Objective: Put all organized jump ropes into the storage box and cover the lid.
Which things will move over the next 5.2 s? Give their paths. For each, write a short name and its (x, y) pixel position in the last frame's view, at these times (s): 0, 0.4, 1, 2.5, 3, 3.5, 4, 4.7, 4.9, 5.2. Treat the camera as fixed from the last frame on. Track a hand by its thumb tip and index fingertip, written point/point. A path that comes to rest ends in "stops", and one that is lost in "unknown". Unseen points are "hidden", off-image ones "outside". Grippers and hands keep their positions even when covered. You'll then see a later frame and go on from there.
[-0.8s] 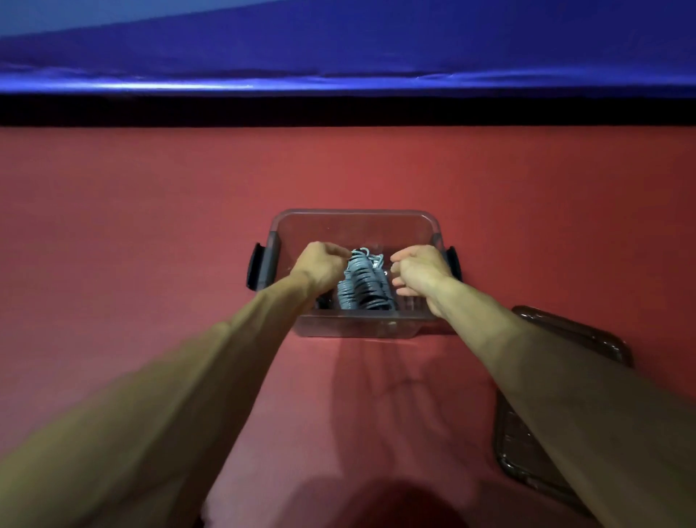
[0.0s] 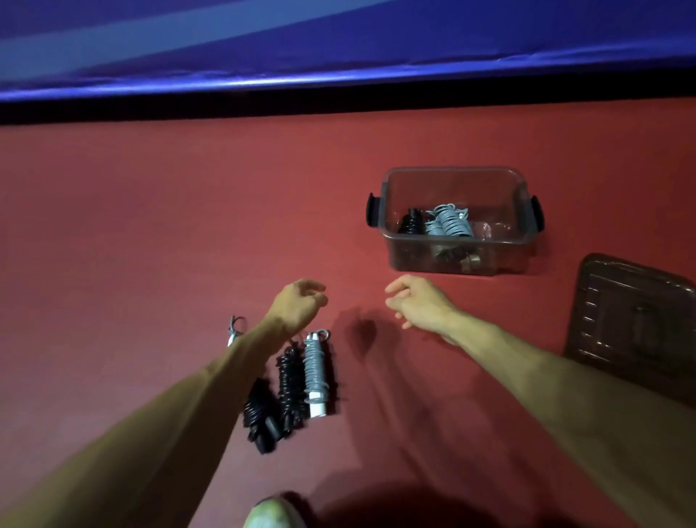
gray jump rope with white handles: (315, 372) (315, 372) (345, 371) (461, 221) (451, 222) stops
black bundled jump rope: (290, 384) (285, 388) (312, 378) (444, 222) (427, 223) stops
gray jump rope with white handles: (234, 342) (234, 342) (234, 342) hidden hidden (215, 379) (220, 374) (384, 265) (438, 217) (440, 202)
black bundled jump rope: (261, 414) (261, 414) (261, 414) (261, 414) (261, 414) (261, 414) (254, 411) (438, 290) (479, 226) (480, 204)
left hand: (324, 300)/(326, 292) (285, 384)/(280, 392) (315, 383)/(306, 373) (436, 212)/(438, 207) (378, 241)/(388, 229) (226, 367)/(237, 361) (235, 379)/(224, 382) (387, 281)/(385, 270) (429, 231)/(432, 229) (436, 208)/(432, 205)
right hand: (387, 302)/(384, 293) (325, 370)/(334, 360) (346, 388)/(346, 375) (481, 212)/(471, 207) (439, 249)/(428, 246) (326, 354)/(320, 348) (244, 419)/(269, 398) (432, 292)/(445, 273) (471, 226)/(480, 215) (479, 197)/(478, 213)

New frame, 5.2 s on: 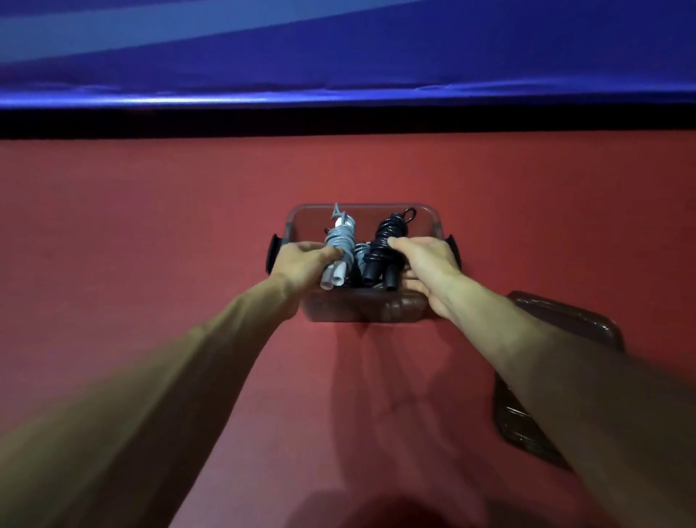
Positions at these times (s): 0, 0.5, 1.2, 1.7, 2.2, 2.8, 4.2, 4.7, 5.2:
gray jump rope with white handles: (339, 249) (361, 253) (369, 263) (369, 263) (369, 263) hidden hidden hidden hidden
black bundled jump rope: (386, 250) (390, 257) (411, 263) (411, 263) hidden hidden hidden hidden hidden
translucent dark storage box lid: (555, 376) (555, 376) (566, 380) (576, 389) (600, 409) (363, 310) (364, 249) stops
left hand: (340, 253)/(337, 249) (357, 260)/(355, 252) (451, 329)/(474, 325) (436, 398)/(459, 387) (428, 453)/(431, 395) (147, 408)/(147, 394) (294, 255)/(283, 248) (292, 259)/(281, 256) (289, 255)/(280, 256)
right hand: (386, 241)/(390, 256) (395, 252)/(396, 251) (500, 391)/(511, 389) unknown

